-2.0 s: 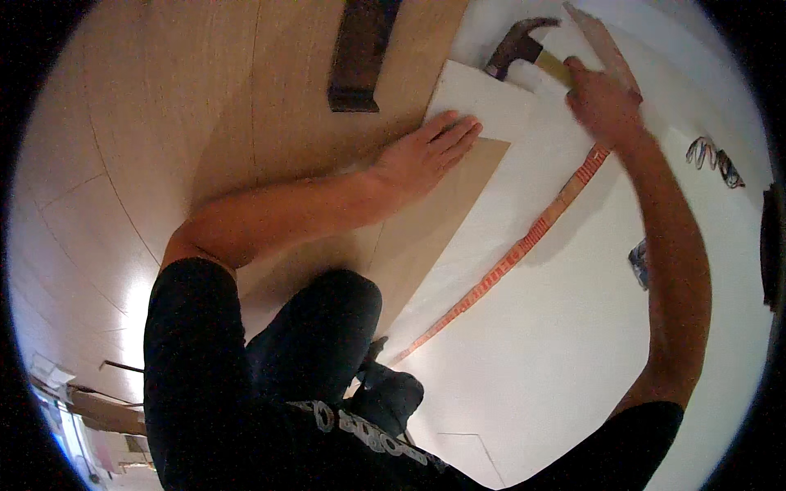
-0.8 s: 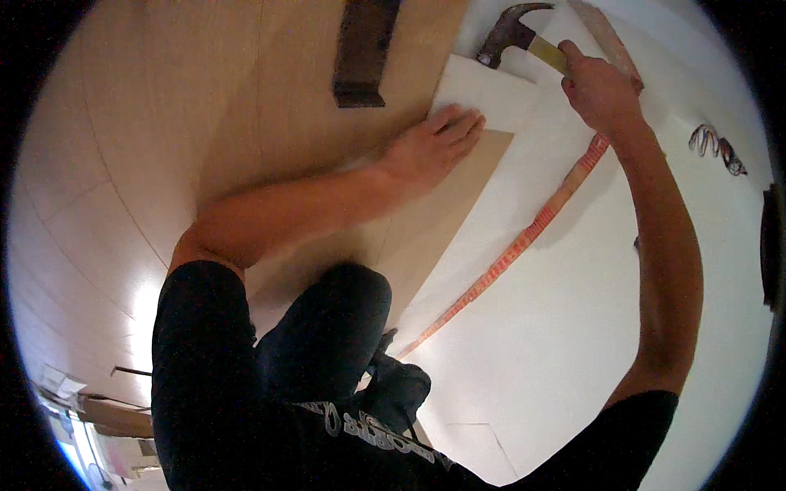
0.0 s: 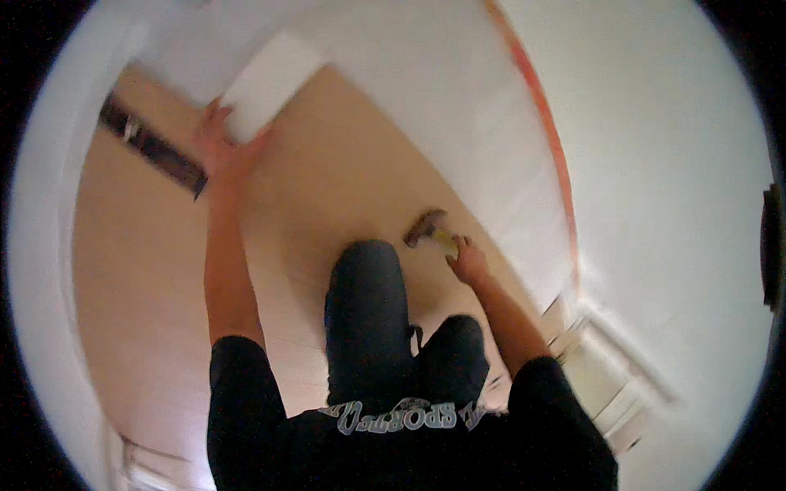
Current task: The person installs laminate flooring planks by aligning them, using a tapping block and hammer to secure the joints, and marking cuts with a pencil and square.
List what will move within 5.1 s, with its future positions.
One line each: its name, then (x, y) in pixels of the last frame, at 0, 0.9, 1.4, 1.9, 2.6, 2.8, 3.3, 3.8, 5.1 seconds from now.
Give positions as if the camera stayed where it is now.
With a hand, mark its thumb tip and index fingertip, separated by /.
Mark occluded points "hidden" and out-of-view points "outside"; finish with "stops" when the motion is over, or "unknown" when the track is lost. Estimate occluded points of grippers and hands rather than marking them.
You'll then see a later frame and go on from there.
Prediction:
claw hammer with yellow handle: (445, 241) (458, 257) stops
white tapping block: (270, 83) (362, 263) stops
metal try square: hidden (501, 422) (501, 422) (501, 422) (454, 292) (452, 293) (458, 353) (459, 365) hidden
long laminate plank: hidden (477, 403) (477, 403) (477, 403) (477, 403) (477, 403) (477, 403) (476, 396) (494, 385)
left hand: (259, 127)/(226, 105) (573, 401)/(589, 396) (509, 471)/(514, 474) (518, 455)/(521, 458) (451, 333)/(451, 322) (447, 338)/(449, 326) (470, 370)/(470, 364) (485, 370)/(483, 365) (523, 402)/(520, 396)
right hand: (446, 258)/(452, 241) (353, 383)/(354, 379) (347, 371)/(348, 367) (406, 367)/(405, 364) (407, 364)/(399, 361) (401, 358)/(392, 356) (448, 380)/(444, 383) (451, 373)/(446, 379) (458, 398)/(454, 390)

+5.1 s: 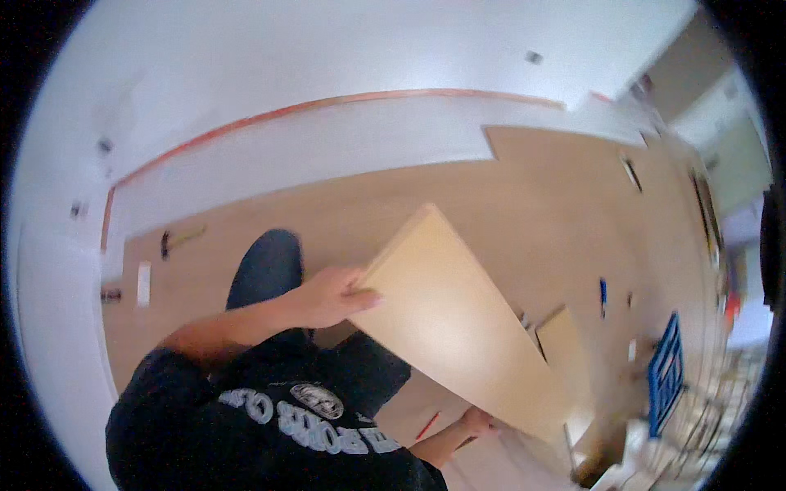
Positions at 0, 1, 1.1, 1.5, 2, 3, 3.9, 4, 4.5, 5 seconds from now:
long laminate plank: (473, 331) (692, 281) (701, 220) (205, 146) (259, 191) (288, 179) (294, 174) (299, 169) (340, 168) (351, 169)
left hand: (376, 300)/(371, 295) (380, 340)/(396, 305) (360, 349)/(377, 299) (169, 169)/(183, 167) (245, 217)/(257, 226) (262, 158)/(256, 172) (257, 165)/(252, 172) (247, 170)/(243, 173) (258, 173)/(252, 174) (269, 172)/(264, 172)
right hand: (504, 402)/(500, 395) (698, 293)/(695, 244) (694, 206)/(675, 173) (396, 151)/(421, 153) (360, 154)/(372, 150) (358, 146)/(373, 145) (353, 143)/(366, 143) (349, 146)/(361, 146) (366, 139)/(378, 145) (377, 139)/(388, 144)

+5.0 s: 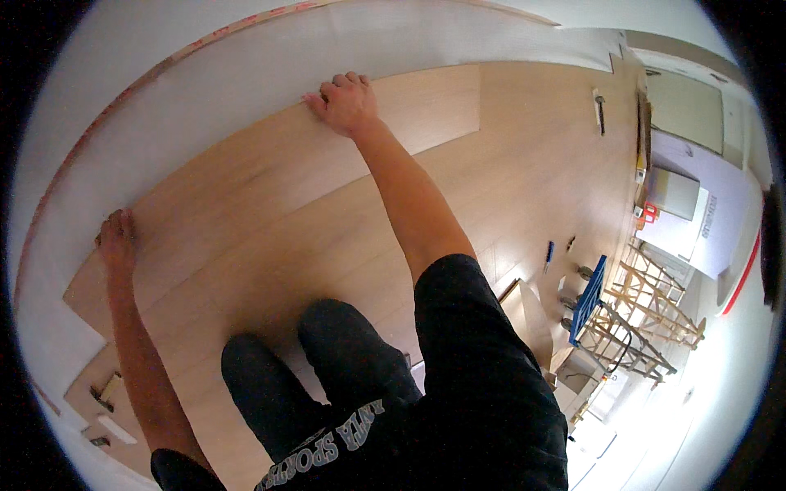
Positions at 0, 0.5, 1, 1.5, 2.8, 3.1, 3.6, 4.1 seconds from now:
claw hammer with yellow handle: (107, 389) (107, 389) (107, 389) (107, 389) (127, 414) (194, 398) (245, 361) (151, 227)
white tapping block: (117, 428) (117, 428) (117, 428) (117, 428) (125, 418) (163, 362) (196, 335) (103, 232)
long laminate plank: (268, 174) (254, 188) (266, 169) (303, 169) stops
left hand: (128, 216)/(120, 213) (131, 204)/(127, 209) (140, 199)/(137, 204) (142, 380)/(134, 384) (152, 407)/(147, 415) (144, 390)/(137, 387) (168, 315)/(157, 289) (80, 213)/(90, 207)
right hand: (307, 99)/(325, 97) (312, 89)/(327, 91) (326, 88)/(334, 83) (263, 223)/(266, 191) (135, 405)/(122, 389) (208, 384)/(195, 363) (260, 339)/(250, 322) (174, 227)/(179, 196)

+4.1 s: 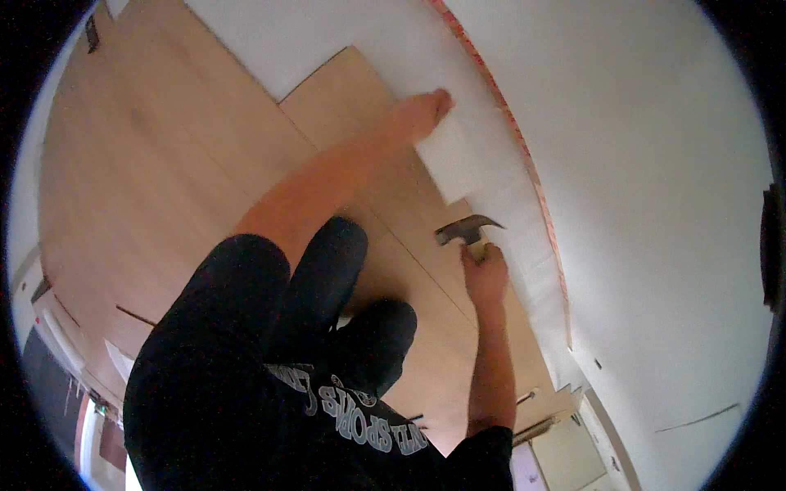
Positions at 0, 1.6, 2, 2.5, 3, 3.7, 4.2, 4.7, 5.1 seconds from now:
claw hammer with yellow handle: (476, 248) (493, 134) (519, 258) (529, 341) (552, 293) (549, 280) (551, 284) (554, 284) (542, 295)
white tapping block: (447, 157) (452, 127) (447, 120) (524, 269) stops
left hand: (452, 107)/(445, 107) (453, 84)/(442, 77) (451, 88)/(446, 80) (520, 255)/(525, 243) (523, 258)/(525, 246) (517, 263)/(525, 250) stops
right hand: (464, 250)/(482, 250) (500, 145)/(507, 141) (514, 270)/(520, 270) (526, 349)/(528, 351) (551, 303)/(555, 304) (553, 291)/(557, 288) (552, 291)/(558, 289) (550, 295)/(554, 290) (539, 309)/(544, 303)

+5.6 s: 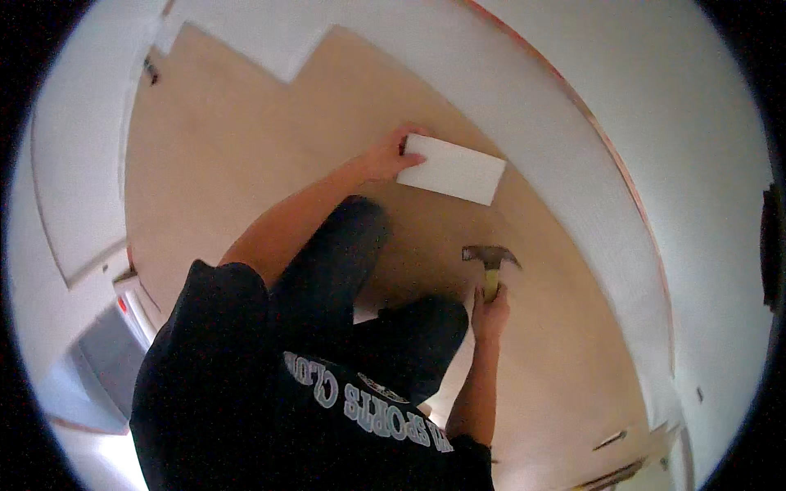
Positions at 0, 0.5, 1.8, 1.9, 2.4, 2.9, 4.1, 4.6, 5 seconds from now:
claw hammer with yellow handle: (491, 277) (482, 149) (437, 147) (443, 159) (469, 167) (390, 17) (354, 9) stops
white tapping block: (451, 169) (336, 155) (264, 57) (279, 56) (296, 50) (274, 53) (265, 55) stops
left hand: (422, 158)/(418, 133) (343, 177)/(344, 135) (253, 81)/(241, 70) (264, 78)/(253, 65) (280, 72)/(265, 58) (269, 75)/(256, 66) stops
right hand: (479, 286)/(491, 287) (434, 136)/(456, 149) (407, 131)/(431, 130) (415, 145)/(437, 145) (423, 138)/(445, 145) (293, 14)/(294, 3) (257, 11)/(260, 15) (242, 1)/outside outside

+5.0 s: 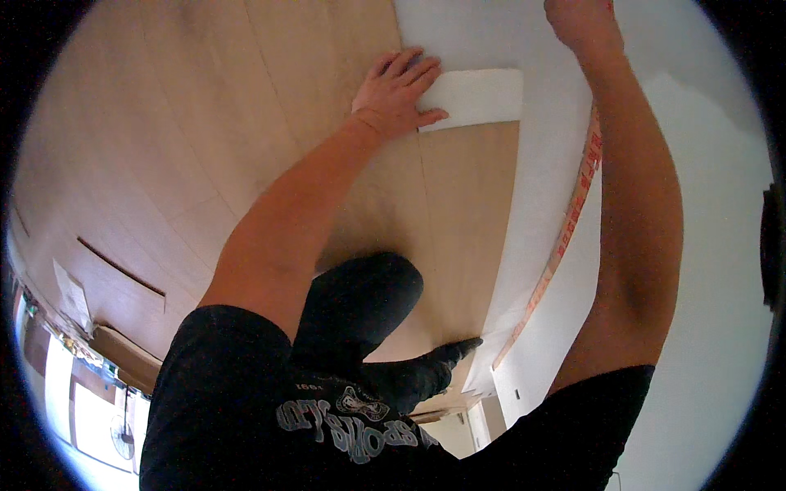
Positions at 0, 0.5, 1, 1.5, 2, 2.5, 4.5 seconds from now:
claw hammer with yellow handle: (513, 44) (518, 46) (502, 44) (430, 229) (366, 221) (419, 158) (419, 158)
white tapping block: (470, 98) (473, 101) (470, 99) (429, 68) (409, 5) (444, 23) (444, 231)
metal try square: hidden hidden hidden hidden hidden (267, 330) (337, 300)
red pencil: hidden hidden hidden hidden hidden (217, 338) (354, 310)
left hand: (444, 115)/(440, 65) (447, 115)/(441, 70) (443, 115)/(438, 68) (396, 77)/(400, 37) (385, 10)/outside (415, 7)/(394, 11) (127, 294)/(120, 284)
right hand: (557, 6)/outside (545, 46)/(532, 33) (530, 54)/(520, 36) (436, 243)/(447, 235) (370, 283)/(373, 280) (234, 304)/(233, 301) (352, 277)/(353, 270)

